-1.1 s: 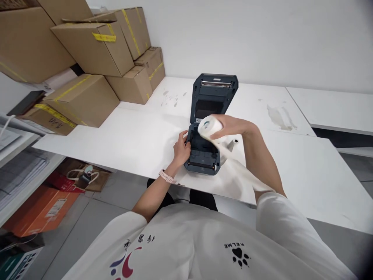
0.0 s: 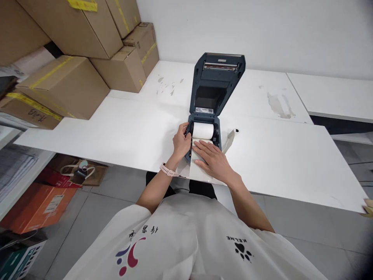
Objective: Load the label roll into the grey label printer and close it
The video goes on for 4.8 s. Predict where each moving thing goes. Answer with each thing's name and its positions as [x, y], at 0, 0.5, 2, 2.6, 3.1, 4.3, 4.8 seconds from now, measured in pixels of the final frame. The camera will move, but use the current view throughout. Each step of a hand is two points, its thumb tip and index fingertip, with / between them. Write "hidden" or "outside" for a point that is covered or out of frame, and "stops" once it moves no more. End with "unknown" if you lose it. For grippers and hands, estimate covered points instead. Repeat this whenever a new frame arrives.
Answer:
grey label printer: [205, 127] [206, 126] [205, 140] [206, 138] [203, 141] [198, 139] [200, 138]
left hand: [188, 134]/[190, 124] [199, 153]/[185, 140] [192, 164]/[187, 161] [187, 165]/[190, 179] [182, 155]/[183, 144] [195, 162]/[182, 142] [192, 161]/[183, 141]
right hand: [195, 160]/[189, 146] [253, 86]/[247, 74] [218, 149]/[208, 143] [210, 152]/[204, 145] [215, 152]/[223, 135] [215, 151]/[222, 139] [226, 151]/[224, 136]

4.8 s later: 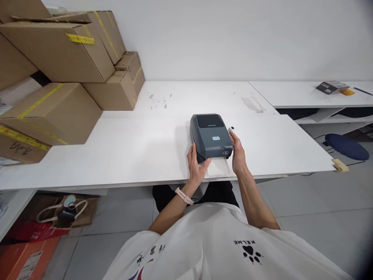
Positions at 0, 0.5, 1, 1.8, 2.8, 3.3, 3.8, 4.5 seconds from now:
grey label printer: [211, 136] [213, 127] [213, 125] [209, 126] stops
large white label roll: hidden [208, 133] [208, 133] [241, 106] [223, 115] stops
small white label roll: [232, 128] [232, 128] [232, 128] [232, 128] [234, 129] [203, 134] [209, 135] [209, 137]
left hand: [209, 158]/[195, 143] [203, 155]/[197, 143] [199, 139]/[190, 133] [200, 138]/[196, 126] [199, 139]/[195, 125] [199, 138]/[194, 126] [200, 137]/[193, 126] [205, 135]/[193, 125]
right hand: [237, 141]/[230, 131] [239, 102]/[239, 87] [226, 96]/[230, 79] [239, 114]/[231, 94] [236, 133]/[231, 130] [204, 136]/[198, 130] [218, 168]/[207, 149] [222, 161]/[210, 151]

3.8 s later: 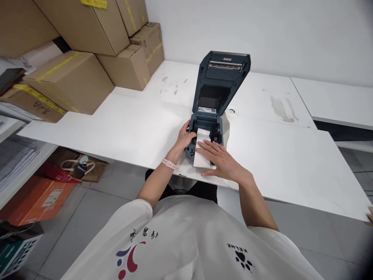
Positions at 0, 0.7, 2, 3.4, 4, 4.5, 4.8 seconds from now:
grey label printer: [207, 122] [208, 123] [209, 135] [208, 135] [211, 128] [209, 120] [208, 123]
left hand: [195, 134]/[192, 120] [200, 133]/[192, 119] [191, 145]/[184, 135] [185, 155]/[188, 152] [195, 131]/[193, 120] [195, 136]/[195, 119] [191, 136]/[193, 119]
right hand: [200, 172]/[193, 149] [208, 165]/[196, 152] [218, 149]/[225, 132] [210, 140]/[228, 122] [241, 125]/[248, 105] [203, 131]/[201, 131] [200, 141]/[197, 138]

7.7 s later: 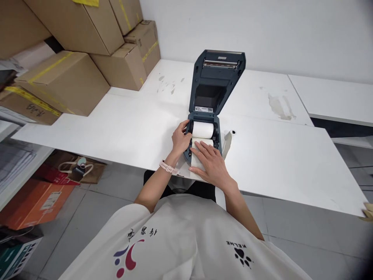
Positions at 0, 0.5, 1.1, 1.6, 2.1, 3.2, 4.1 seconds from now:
grey label printer: [205, 121] [205, 124] [207, 135] [206, 136] [206, 135] [206, 137] [206, 124]
left hand: [188, 135]/[190, 120] [200, 152]/[185, 135] [177, 142]/[179, 134] [193, 144]/[183, 134] [194, 148]/[186, 136] [184, 152]/[183, 143] [193, 134]/[189, 116]
right hand: [189, 167]/[189, 149] [235, 110]/[238, 92] [228, 135]/[217, 123] [214, 148]/[223, 134] [213, 148]/[222, 134] [209, 144]/[223, 127] [229, 88]/[249, 70]

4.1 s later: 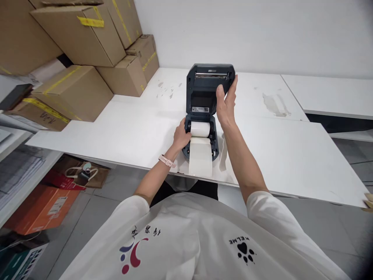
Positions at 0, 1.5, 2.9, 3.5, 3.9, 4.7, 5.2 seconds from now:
grey label printer: [202, 122] [201, 122] [201, 121] [200, 120] [200, 121] [200, 124] [201, 132]
large white label roll: [200, 130] [226, 113] stops
small white label roll: [229, 130] [229, 130] [196, 133] [199, 134] stops
left hand: [190, 132]/[186, 116] [188, 135]/[186, 119] [190, 134]/[187, 119] [194, 131]/[187, 118] [195, 128]/[185, 118] [191, 152]/[178, 139] [194, 138]/[182, 128]
right hand: [218, 87]/[236, 71] [220, 114]/[224, 104] [198, 151]/[193, 146] [187, 165]/[187, 147] [187, 164]/[188, 148] [248, 71]/[222, 71] [212, 140]/[222, 123]

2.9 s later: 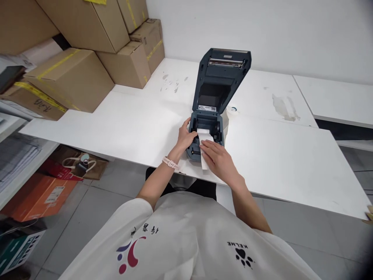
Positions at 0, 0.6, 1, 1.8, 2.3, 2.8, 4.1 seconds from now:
grey label printer: [207, 121] [207, 120] [208, 120] [209, 124] [209, 133] [209, 133] [211, 130]
left hand: [196, 133]/[193, 118] [200, 131]/[193, 116] [201, 128]/[191, 116] [197, 154]/[182, 138] [201, 139]/[187, 126] [196, 151]/[187, 144] [190, 133]/[188, 126]
right hand: [203, 153]/[198, 147] [191, 166]/[192, 148] [191, 166]/[193, 149] [273, 70]/[239, 67] [220, 142]/[231, 126] [220, 143]/[231, 128] [231, 124]/[245, 93]

